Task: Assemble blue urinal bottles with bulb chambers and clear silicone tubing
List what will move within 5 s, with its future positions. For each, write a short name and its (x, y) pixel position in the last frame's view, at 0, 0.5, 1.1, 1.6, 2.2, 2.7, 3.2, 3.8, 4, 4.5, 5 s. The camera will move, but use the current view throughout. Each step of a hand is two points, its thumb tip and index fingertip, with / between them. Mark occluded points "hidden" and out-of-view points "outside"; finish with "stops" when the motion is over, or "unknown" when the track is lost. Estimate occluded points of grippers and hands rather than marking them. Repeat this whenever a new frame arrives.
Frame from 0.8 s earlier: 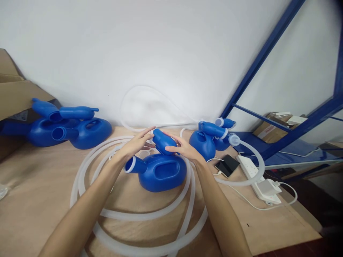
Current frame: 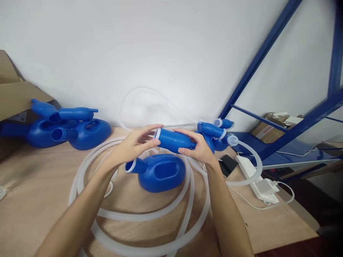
blue bulb chamber: (175, 141) (171, 152) (160, 137) (155, 144) (157, 141) (165, 138) (165, 149) (159, 146) (161, 144) (164, 146) (161, 145)
translucent cap with tether loop: (109, 173) (109, 173) (109, 173) (108, 172) (129, 132) (154, 130) (146, 141) (143, 136) (144, 138) (147, 143) (140, 140)
white sealing ring: (158, 135) (157, 151) (146, 132) (143, 139) (144, 135) hidden hidden hidden hidden hidden hidden
left hand: (161, 141)/(163, 126) (173, 160)/(176, 128) (129, 151)/(125, 148) (119, 162)/(116, 157) (135, 120)/(129, 129) (160, 146)/(152, 129) (159, 148)/(152, 130) (147, 122)/(153, 127) (146, 128)/(153, 123) (165, 149)/(159, 117) (151, 127)/(155, 121)
right hand: (175, 149)/(172, 130) (173, 145)/(161, 140) (157, 143)/(160, 129) (153, 146)/(156, 137) (162, 138)/(160, 135) (171, 131)/(164, 133) (166, 132)/(153, 146) (152, 158)/(156, 134) (153, 154)/(154, 134) (163, 153)/(160, 140) (155, 153)/(153, 139)

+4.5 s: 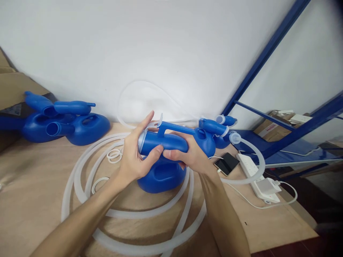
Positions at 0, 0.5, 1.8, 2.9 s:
blue bulb chamber: (163, 143) (157, 143) (168, 158) (155, 158)
translucent cap with tether loop: (142, 141) (131, 137) (148, 156) (139, 154)
left hand: (164, 147)/(158, 111) (149, 123)/(154, 116) (164, 147)/(165, 152) (151, 148)/(155, 156)
right hand: (162, 152)/(159, 137) (154, 151)/(152, 136) (169, 140)/(159, 132) (162, 148)/(151, 136)

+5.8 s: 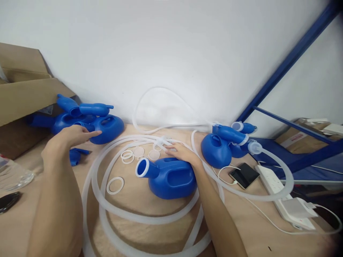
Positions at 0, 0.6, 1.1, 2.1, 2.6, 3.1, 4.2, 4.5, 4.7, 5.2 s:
blue urinal bottle: (171, 178) (171, 178) (179, 172) (179, 174) stops
blue bulb chamber: (74, 155) (62, 157) stops
clear silicone tubing with cap: (147, 219) (148, 223) (151, 224) (152, 223) (153, 225) (153, 227) (151, 222) stops
white sealing ring: (142, 167) (142, 167) (155, 146) hidden hidden hidden hidden hidden hidden hidden
left hand: (102, 132)/(90, 139) (159, 125)/(163, 122) (159, 135)/(157, 134) (163, 144)/(157, 134) (163, 144)/(160, 140) (162, 149)/(159, 137) (162, 148)/(158, 137) (161, 146)/(158, 139) (161, 145)/(158, 139) (161, 149)/(161, 138)
right hand: (165, 150)/(163, 148) (165, 157)/(158, 145) (172, 162)/(169, 151) (172, 162)/(169, 151) (172, 163)/(168, 153) (172, 163)/(168, 152) (172, 164)/(168, 153) (172, 165)/(168, 152) (173, 164)/(167, 153) (167, 150)/(169, 153)

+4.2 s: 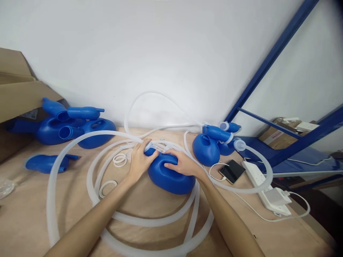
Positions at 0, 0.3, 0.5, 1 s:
right hand: (164, 164)/(160, 154) (164, 165)/(160, 153) (165, 165)/(159, 154) (159, 151)/(161, 154)

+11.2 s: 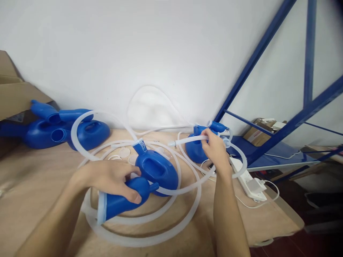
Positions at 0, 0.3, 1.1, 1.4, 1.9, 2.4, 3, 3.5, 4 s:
blue bulb chamber: (126, 196) (107, 203) (136, 144) (135, 142) (140, 147) (140, 150) (143, 161) (162, 149) (155, 146)
clear silicone tubing with cap: (137, 238) (146, 235) (138, 235) (138, 235) (140, 232) (143, 227) (144, 227) (143, 216) (141, 217)
translucent cap with tether loop: (101, 208) (70, 204) hidden hidden hidden hidden hidden (143, 155) (132, 148)
left hand: (136, 197)/(137, 179) (99, 206)/(134, 182) (146, 153)/(143, 133) (145, 151)/(142, 131) (150, 156)/(149, 135) (149, 161)/(149, 138) (152, 166)/(151, 151) (155, 149)/(158, 135) (152, 156)/(148, 144)
right hand: (203, 139)/(198, 137) (197, 139)/(192, 140) (192, 138)/(185, 138) (192, 138)/(185, 139) (175, 146)/(170, 141) (173, 149)/(168, 147) (170, 146)/(175, 161) (188, 130)/(190, 148) (185, 137)/(182, 150)

